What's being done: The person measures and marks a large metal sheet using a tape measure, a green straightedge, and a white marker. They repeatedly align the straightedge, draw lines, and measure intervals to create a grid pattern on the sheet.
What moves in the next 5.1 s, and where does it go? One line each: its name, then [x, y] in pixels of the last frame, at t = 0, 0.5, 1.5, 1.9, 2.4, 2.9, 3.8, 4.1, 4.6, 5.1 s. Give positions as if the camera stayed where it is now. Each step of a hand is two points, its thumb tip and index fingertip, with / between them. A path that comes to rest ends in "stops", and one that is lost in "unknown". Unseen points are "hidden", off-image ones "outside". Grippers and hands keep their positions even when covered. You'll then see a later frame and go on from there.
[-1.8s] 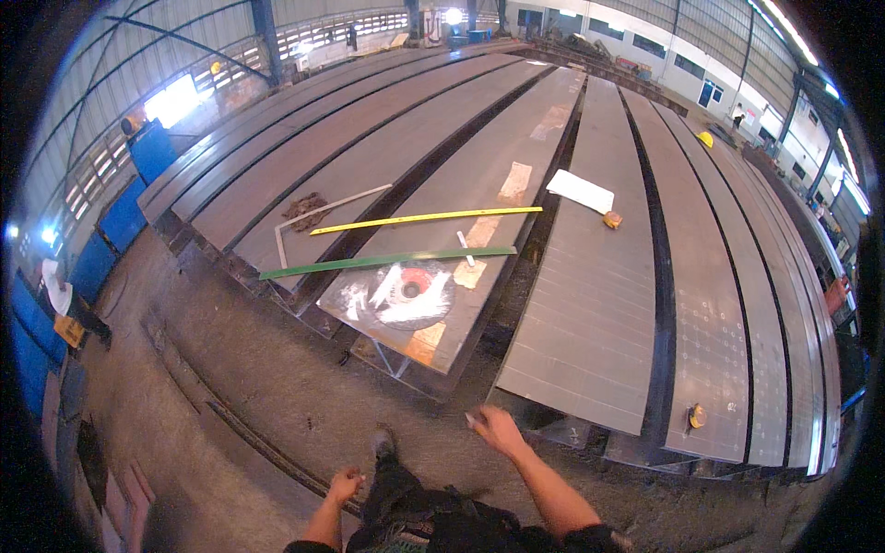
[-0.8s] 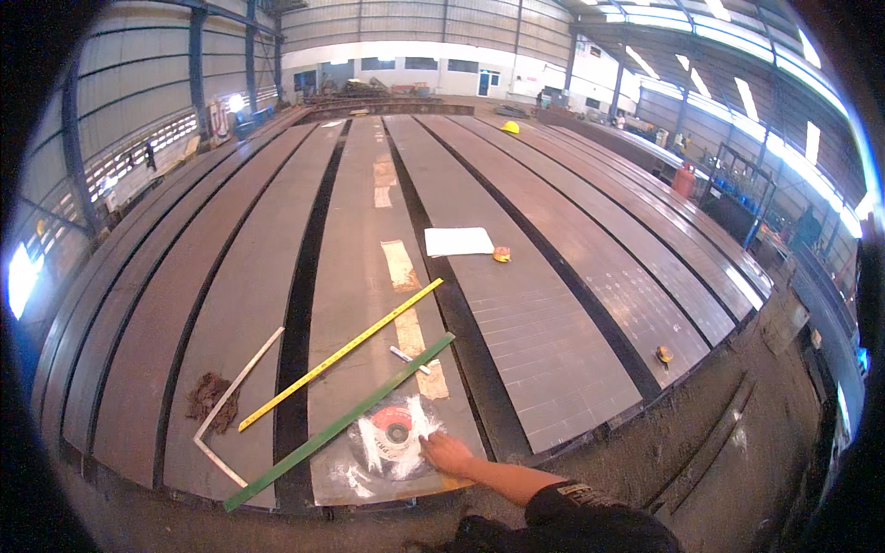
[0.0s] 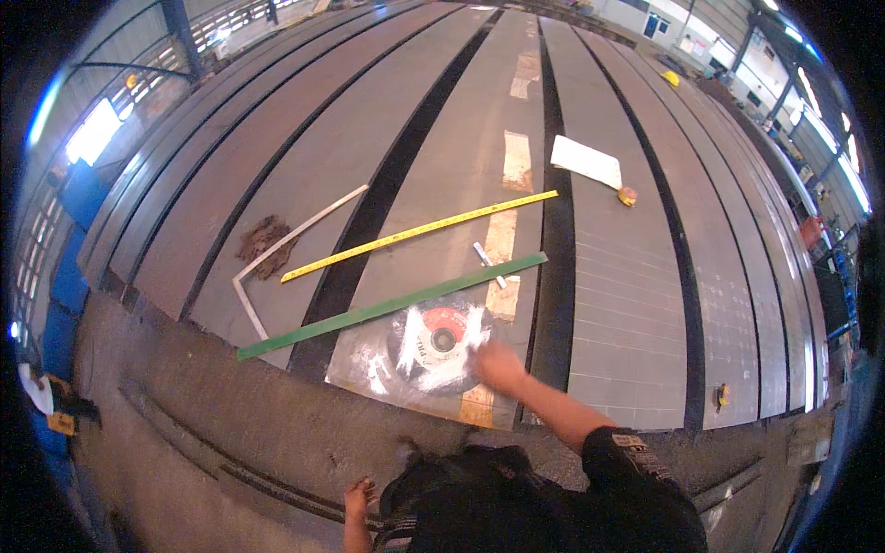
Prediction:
green straightedge: [396, 304] [396, 304] [396, 305] [381, 283] [452, 302] [621, 393] [677, 320] [670, 320] [674, 299] [671, 291]
white chalk marker: hidden hidden hidden hidden hidden [669, 480] [680, 413] [673, 401] stops
left hand: [367, 481]/[369, 479] [378, 513]/[381, 515] [347, 317]/[363, 321] [325, 295]/[343, 296] [315, 314]/[332, 303] [582, 339]/[577, 344] [644, 252]/[642, 247] [643, 231]/[651, 228] [650, 241]/[656, 239] [653, 245]/[658, 243]
right hand: [465, 371]/[470, 351] [460, 375]/[464, 356] [451, 372]/[462, 358] [445, 378]/[448, 369] [518, 435]/[521, 429] [641, 501]/[666, 480] [665, 415]/[677, 411] [660, 403]/[672, 396] [660, 406]/[671, 400] [660, 411]/[672, 401]

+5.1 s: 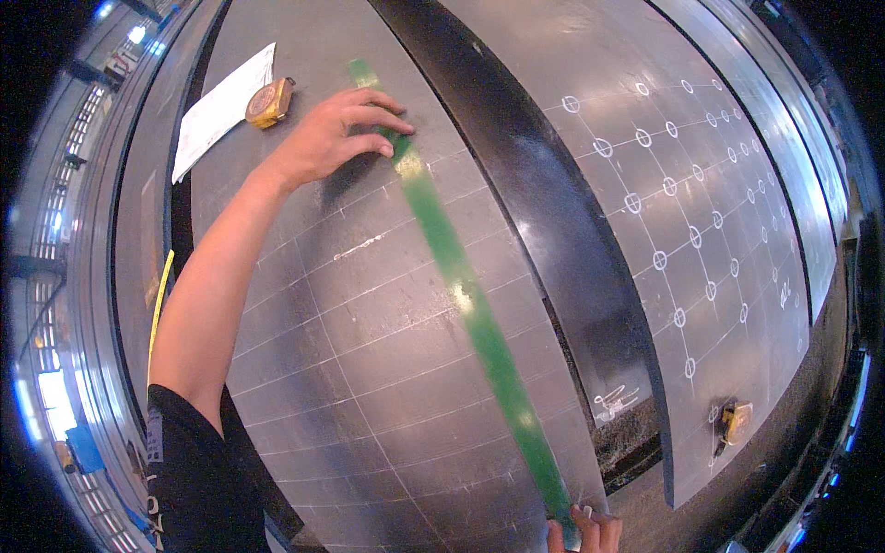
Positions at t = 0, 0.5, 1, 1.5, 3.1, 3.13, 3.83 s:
green straightedge: [462, 294] [458, 284] [466, 317] [475, 348] [477, 342] [476, 341] [458, 282]
white chalk marker: [586, 512] [587, 513] [581, 509] [568, 499] [569, 502] [569, 502] [579, 498]
left hand: [387, 150]/[404, 128] [388, 149]/[403, 127] [378, 142]/[392, 122] [367, 131]/[383, 110] [368, 136]/[386, 116] [367, 137]/[385, 117] [388, 145]/[400, 125]
right hand: [555, 524]/[582, 504] [557, 529]/[581, 510] [547, 525]/[570, 510] [531, 512]/[559, 499] [535, 513]/[560, 500] [535, 512]/[560, 500] [543, 512]/[573, 492]

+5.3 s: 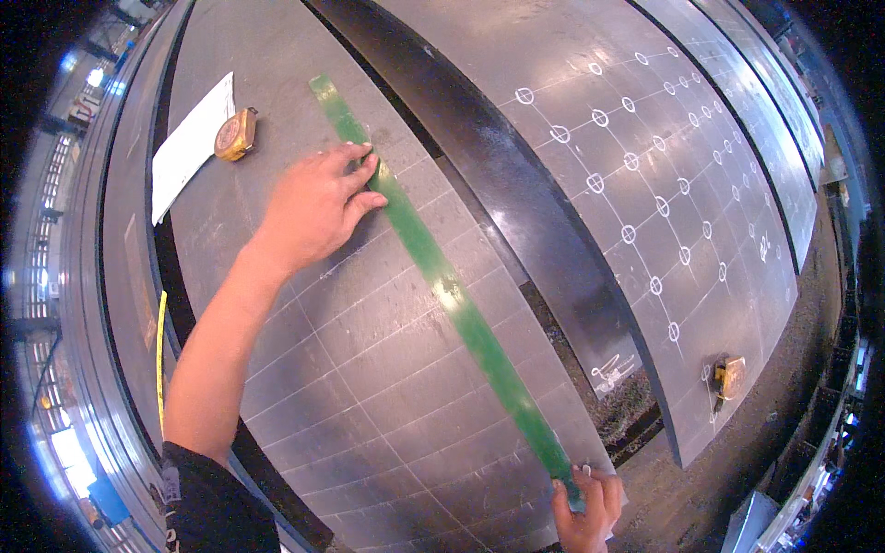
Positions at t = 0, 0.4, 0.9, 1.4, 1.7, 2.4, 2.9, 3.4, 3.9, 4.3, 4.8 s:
green straightedge: [445, 290] [446, 296] [448, 297] [446, 299] [456, 317] [475, 346] [473, 343] [461, 309] [460, 298] [470, 304] [472, 318]
white chalk marker: [586, 471] [584, 471] [585, 470] [583, 471] [581, 470] [578, 470] [579, 466] [501, 254] [397, 155] [414, 195] [513, 360]
left hand: [368, 198]/[371, 163] [358, 182]/[374, 154] [360, 175]/[373, 153] [359, 176]/[372, 153] [351, 177]/[350, 160] [404, 254]/[355, 152] [410, 268]/[355, 161] [427, 278]/[366, 169] [434, 276]/[378, 169] [432, 268]/[377, 171] [421, 267]/[363, 170]
right hand: [560, 489]/[581, 469] [556, 488]/[578, 466] [557, 489]/[577, 468] [556, 489]/[575, 474] [552, 488]/[570, 475] [548, 487]/[569, 472] [555, 483]/[571, 467] [513, 272]/[513, 244] [406, 165]/[409, 149] [434, 207]/[433, 204] [529, 392]/[533, 380]

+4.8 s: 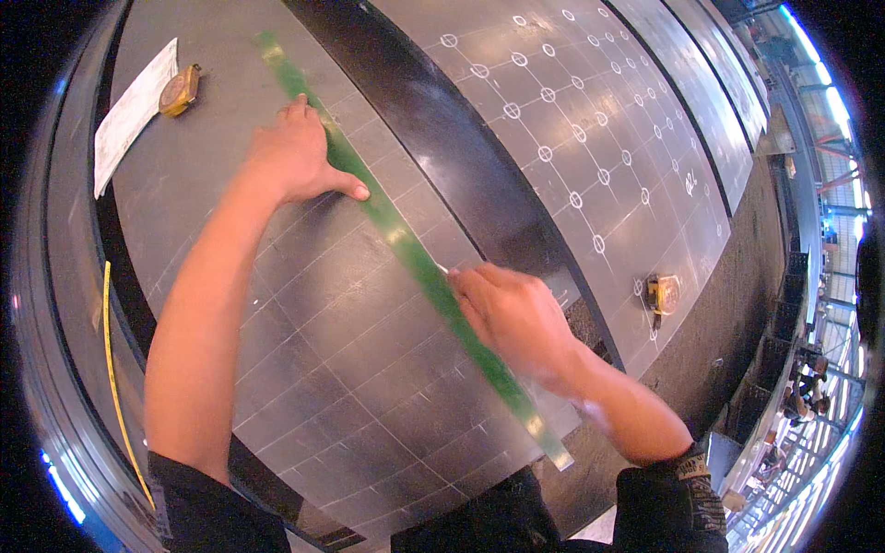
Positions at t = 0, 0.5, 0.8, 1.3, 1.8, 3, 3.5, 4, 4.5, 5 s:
green straightedge: [404, 243] [404, 255] [420, 277] [383, 407] [374, 317] [377, 292] [378, 295] [350, 259] stops
white chalk marker: [445, 271] [573, 416] [573, 449] [554, 459] [534, 469] [524, 431] stops
left hand: [354, 196]/[301, 112] [348, 196]/[297, 111] [342, 190]/[294, 105] [257, 195]/[270, 206] [308, 225]/[300, 244] [248, 130]/[265, 106] [247, 129]/[262, 105] [260, 138]/[274, 114] stops
right hand: [464, 301]/[467, 290] [577, 428]/[580, 413] [575, 457]/[577, 450] [528, 527]/[530, 517] [510, 502]/[529, 476] [497, 455]/[514, 438] [494, 454]/[510, 438] [501, 454]/[515, 435] stops

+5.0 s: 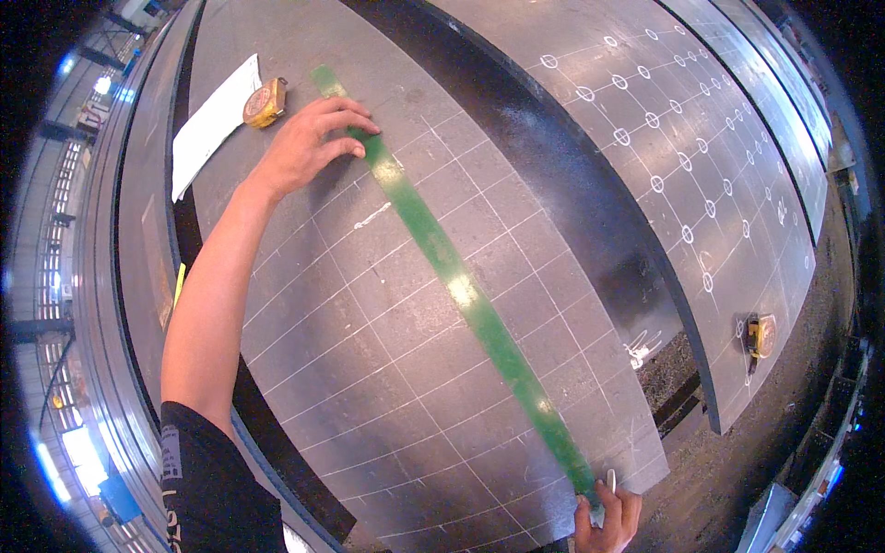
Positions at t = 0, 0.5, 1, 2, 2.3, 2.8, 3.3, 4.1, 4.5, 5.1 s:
green straightedge: [458, 283] [466, 306] [479, 322] [463, 313] [462, 294] [469, 280] [478, 289] [486, 308] [484, 318] [469, 369]
white chalk marker: [611, 480] [606, 480] [604, 483] [623, 463] [556, 270] [400, 138] [428, 191] [564, 413] [649, 513] [592, 521]
left hand: [361, 152]/[370, 129] [349, 149]/[352, 131] [381, 174]/[353, 139] [399, 224]/[349, 139] [415, 236]/[360, 141] [426, 232]/[371, 142] [426, 233]/[369, 139] [416, 223]/[363, 134] [411, 225]/[358, 144] [364, 192]/[330, 145]
right hand: [585, 501]/[605, 483] [576, 503]/[597, 486] [574, 504]/[594, 487] [607, 490]/[611, 468] [577, 299]/[566, 264] [407, 143]/[413, 133] [445, 208]/[449, 196] [580, 447]/[584, 434] [646, 520]/[652, 511] [555, 547]/[580, 532]

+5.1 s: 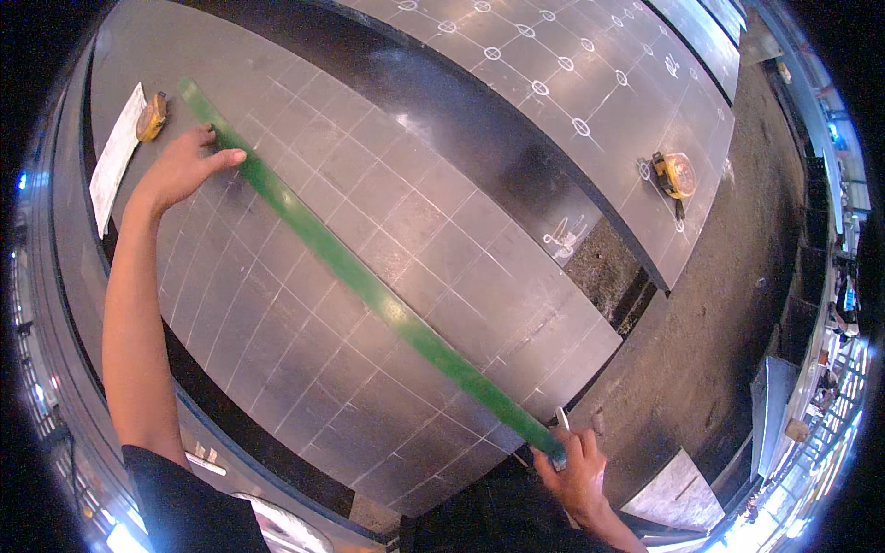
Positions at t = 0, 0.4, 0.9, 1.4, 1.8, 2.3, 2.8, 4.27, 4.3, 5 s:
green straightedge: [354, 276] [316, 256] [304, 249] [305, 250] [306, 251] [295, 236] [286, 229] [314, 263] [315, 263] [319, 242]
white chalk marker: [563, 419] [577, 423] [528, 392] [522, 386] [520, 390] [527, 389] [527, 388] [517, 391] [517, 390] [315, 182]
left hand: [235, 156]/[205, 132] [200, 160]/[206, 132] [200, 159]/[206, 131] [198, 157]/[204, 133] [196, 156]/[203, 131] [204, 158]/[207, 134] [206, 155]/[207, 135] [230, 195]/[202, 138] [232, 197]/[201, 138] [257, 209]/[207, 138]
right hand: [533, 456]/[554, 434] [551, 462]/[568, 430] [510, 429]/[519, 403] [497, 420]/[508, 396] [499, 419]/[507, 399] [500, 421]/[514, 396] [506, 420]/[514, 394] [492, 421]/[504, 399] [492, 420]/[504, 398] [328, 193]/[331, 173]

